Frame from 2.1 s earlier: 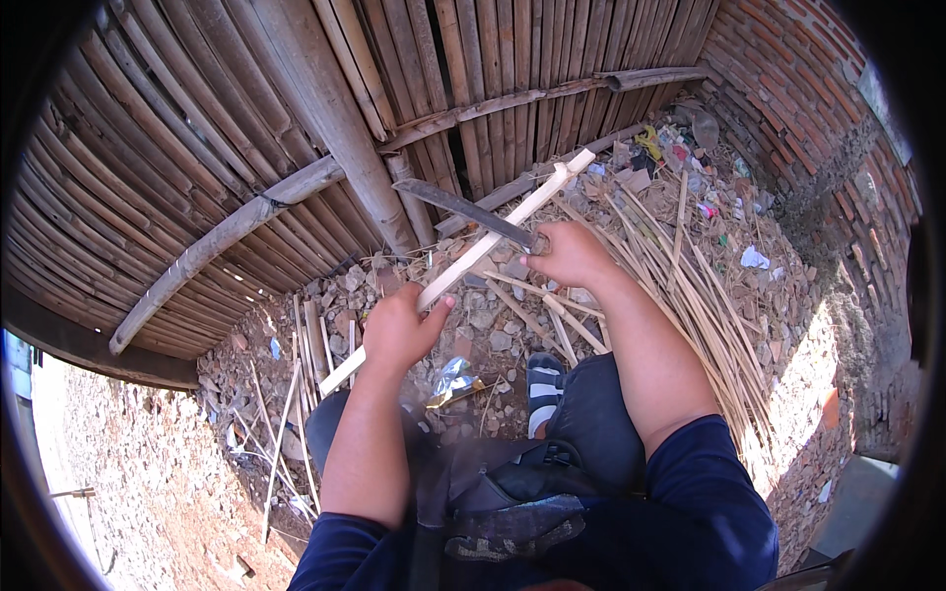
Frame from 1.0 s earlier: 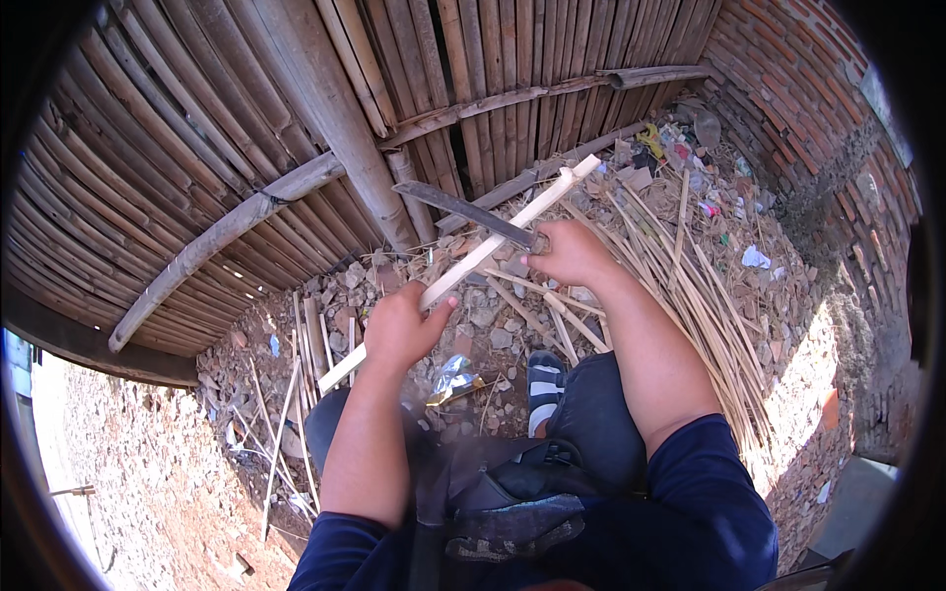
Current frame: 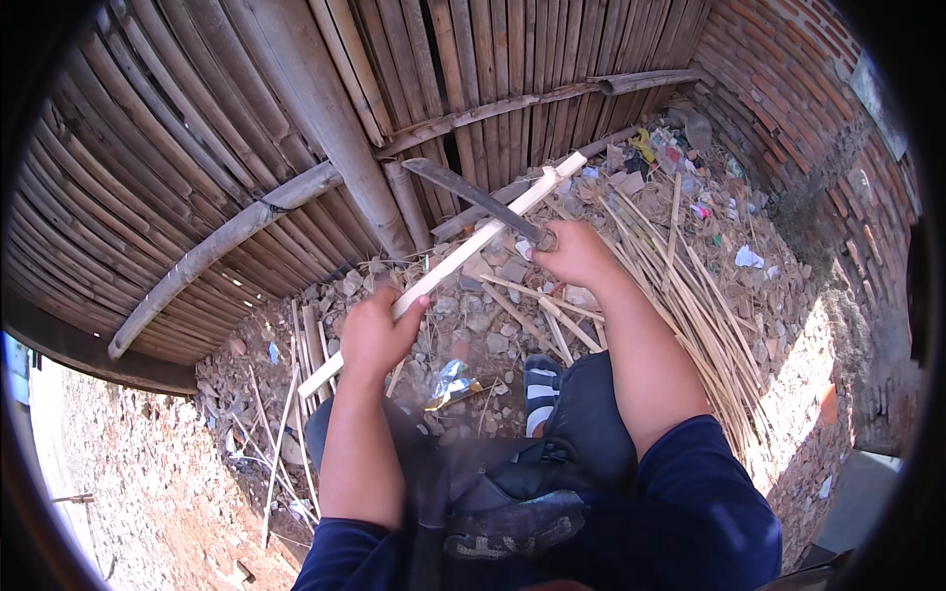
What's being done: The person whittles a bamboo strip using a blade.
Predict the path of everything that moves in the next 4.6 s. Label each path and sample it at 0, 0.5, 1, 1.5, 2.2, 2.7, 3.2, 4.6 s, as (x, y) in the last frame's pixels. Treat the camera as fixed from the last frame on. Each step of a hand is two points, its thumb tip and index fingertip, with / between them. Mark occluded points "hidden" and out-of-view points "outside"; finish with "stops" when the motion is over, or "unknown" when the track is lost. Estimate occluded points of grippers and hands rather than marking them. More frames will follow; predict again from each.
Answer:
dark steel machete: (482, 199) (509, 182) (493, 186) (494, 182) (489, 186) (473, 191) (446, 225) (489, 178)
right hand: (531, 259)/(542, 246) (544, 244)/(556, 230) (534, 251)/(545, 235) (533, 247)/(542, 231) (534, 251)/(544, 233) (522, 256)/(532, 242) (510, 270)/(519, 251) (524, 252)/(530, 235)

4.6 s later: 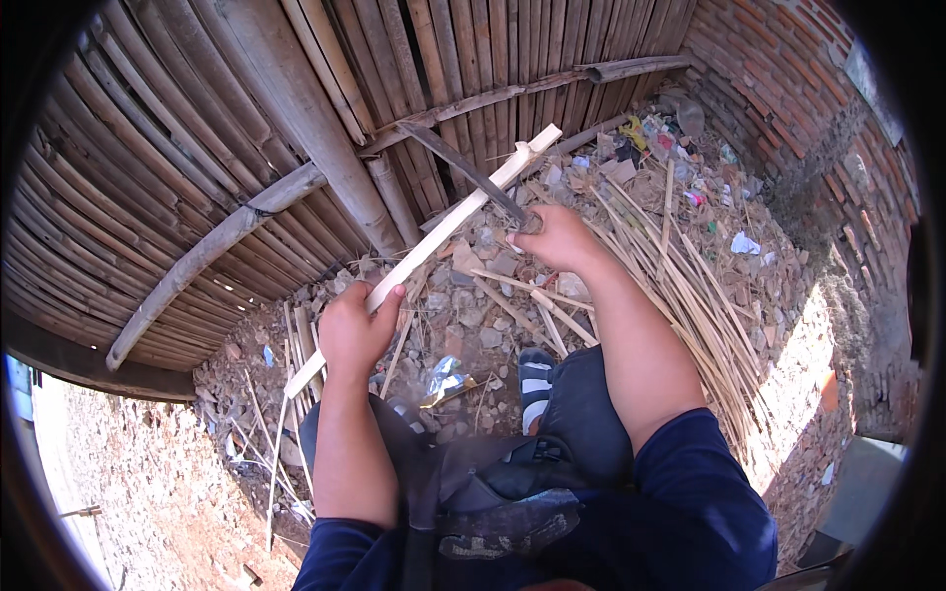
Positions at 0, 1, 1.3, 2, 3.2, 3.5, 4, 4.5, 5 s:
dark steel machete: (471, 173) (492, 161) (506, 149) (493, 170) (465, 200) (517, 150) (489, 161) (478, 169) (503, 146)
right hand: (510, 246)/(516, 228) (532, 228)/(539, 214) (535, 219)/(547, 205) (531, 237)/(540, 219) (522, 247)/(531, 227) (548, 217)/(564, 203) (528, 227)/(539, 210) (526, 230)/(535, 213) (535, 217)/(546, 201)

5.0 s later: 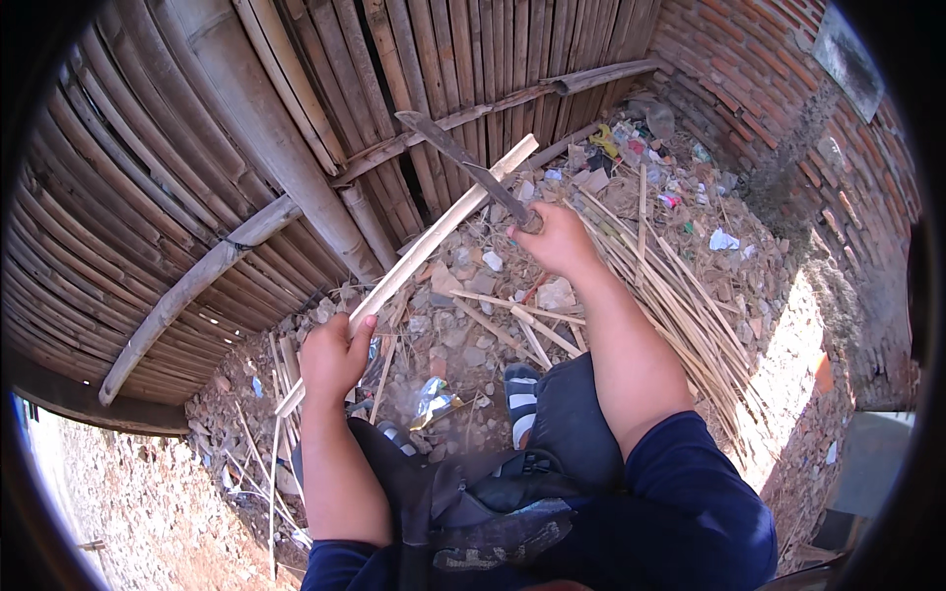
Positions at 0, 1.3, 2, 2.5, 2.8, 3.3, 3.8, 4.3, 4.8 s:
dark steel machete: (473, 167) (427, 234) (479, 162) (479, 167) (399, 277) (445, 201) (451, 195) (478, 174) (487, 167)
right hand: (508, 235)/(519, 218) (494, 261)/(504, 244) (510, 236)/(526, 224) (511, 235)/(525, 221) (477, 296)/(485, 272) (498, 255)/(508, 231) (501, 257)/(511, 237) (508, 248)/(517, 225) (518, 235)/(531, 216)

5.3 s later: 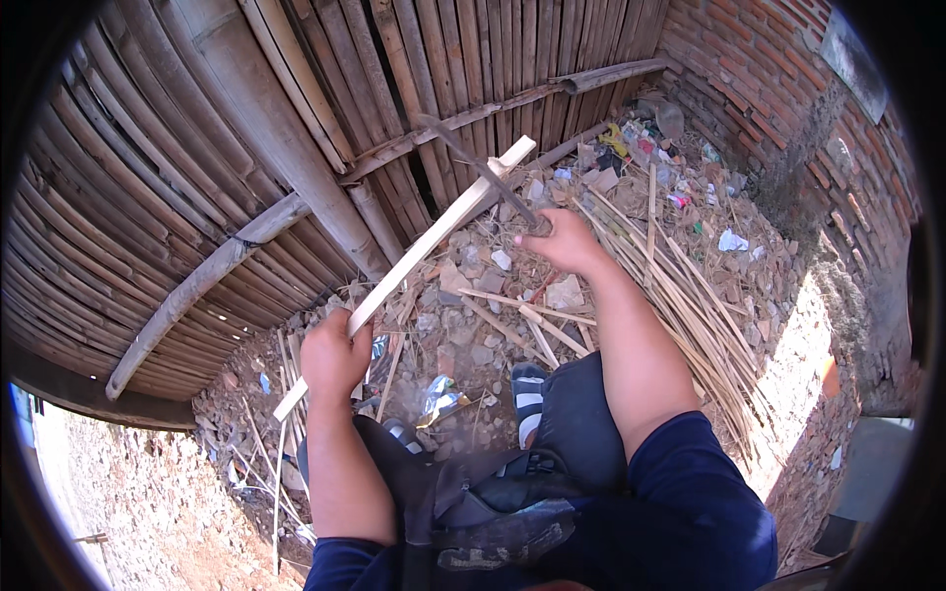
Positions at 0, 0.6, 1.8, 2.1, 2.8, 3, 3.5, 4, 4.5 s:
pale bamboo strip: (402, 269) (411, 260) (408, 269) (413, 268) stops
dark steel machete: (485, 171) (460, 191) (436, 214) (411, 243) (421, 230) (408, 239) (398, 254) stops
left hand: (373, 322)/(355, 326) (373, 318)/(356, 322) (381, 324)/(360, 332) (387, 319)/(365, 328) (392, 314)/(369, 322) (396, 313)/(373, 323) (398, 317)/(376, 321) (393, 317)/(372, 328) (393, 318)/(372, 329)
right hand: (514, 254)/(522, 237) (509, 265)/(513, 243) (490, 274)/(498, 251) (475, 286)/(484, 259) (474, 279)/(481, 257) (469, 290)/(478, 266) stops

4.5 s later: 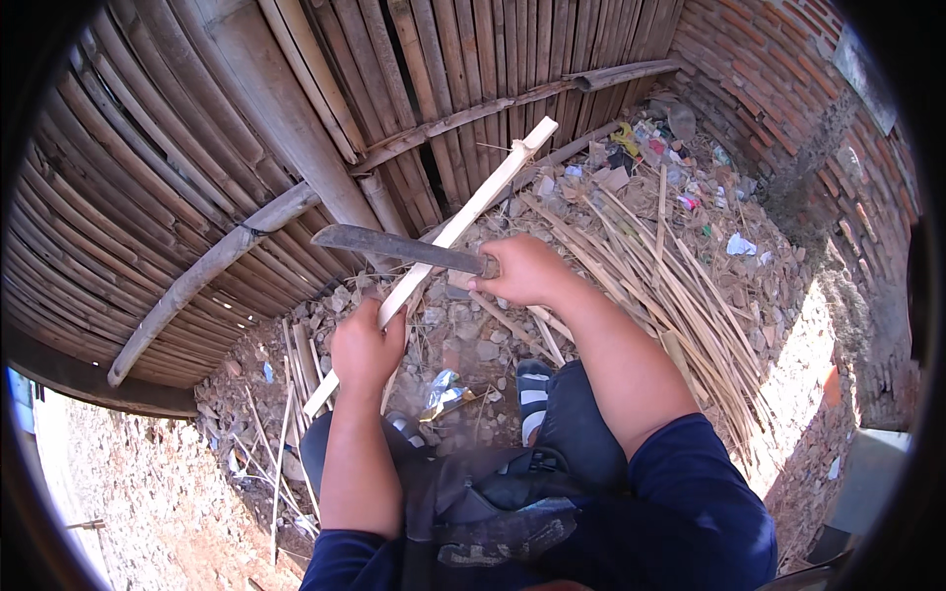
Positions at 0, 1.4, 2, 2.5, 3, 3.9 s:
dark steel machete: (406, 250) (518, 157) (514, 153) (462, 197) (428, 239) (507, 156)
right hand: (475, 285)/(488, 261) (527, 236)/(541, 219) (526, 236)/(538, 219) (517, 253)/(525, 235) (496, 278)/(501, 256) (525, 236)/(536, 220)

